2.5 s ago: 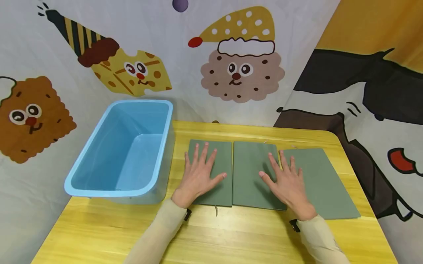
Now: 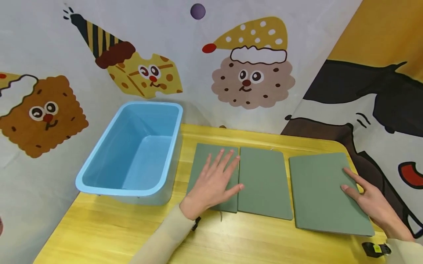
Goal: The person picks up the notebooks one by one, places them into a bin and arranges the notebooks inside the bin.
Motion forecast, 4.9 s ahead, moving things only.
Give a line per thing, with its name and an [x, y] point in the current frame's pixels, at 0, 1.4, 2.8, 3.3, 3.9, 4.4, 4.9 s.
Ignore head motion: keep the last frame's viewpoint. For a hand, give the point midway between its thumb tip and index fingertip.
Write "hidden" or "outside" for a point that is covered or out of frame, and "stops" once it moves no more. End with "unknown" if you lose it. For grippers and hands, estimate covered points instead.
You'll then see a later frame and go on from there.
green notebook: [328, 192] [304, 162] [235, 150] [191, 147] [156, 141] [151, 150] [146, 152]
left hand: [242, 171] [126, 140] [102, 144] stops
right hand: [346, 175] [338, 147] [266, 134] [224, 128] [181, 123] [168, 131] [161, 132]

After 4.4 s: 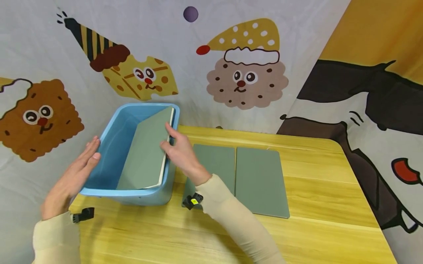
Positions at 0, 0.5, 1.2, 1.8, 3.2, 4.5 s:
green notebook: [147, 151] [142, 154] [147, 168] stops
right hand: [163, 132] [156, 134] [216, 144] [265, 163] [269, 173] [280, 162]

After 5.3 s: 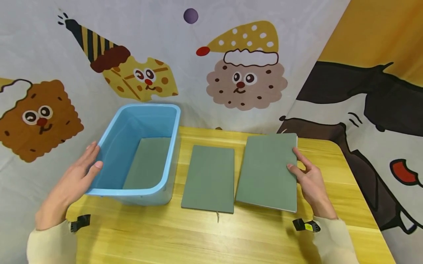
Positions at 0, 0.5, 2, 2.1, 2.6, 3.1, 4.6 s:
green notebook: [269, 172] [262, 164] [181, 145] [175, 144] [158, 143] [147, 151] [147, 164]
right hand: [292, 156] [291, 148] [213, 126] [208, 126] [186, 123] [171, 128] [213, 142]

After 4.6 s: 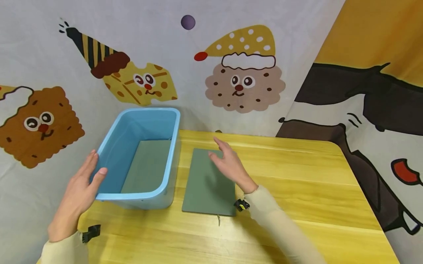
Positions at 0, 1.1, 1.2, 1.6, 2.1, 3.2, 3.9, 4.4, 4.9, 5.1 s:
green notebook with ribbon: [211, 181] [211, 181] [211, 181] [210, 181] [216, 179] [233, 168] [224, 155] [210, 146] [188, 144] [175, 145]
right hand: [212, 145] [223, 173] [222, 174] [222, 171] [229, 166] [254, 155] [251, 141] [241, 133] [219, 130] [206, 131]

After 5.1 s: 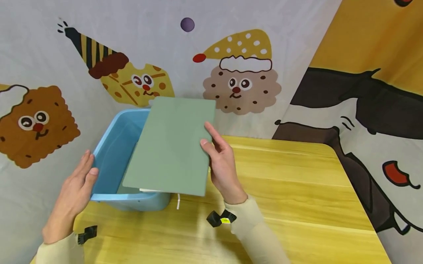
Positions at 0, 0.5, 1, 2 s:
green notebook with ribbon: [174, 144] [153, 146] [141, 153] [143, 166]
right hand: [204, 131] [180, 133] [163, 137] [171, 137]

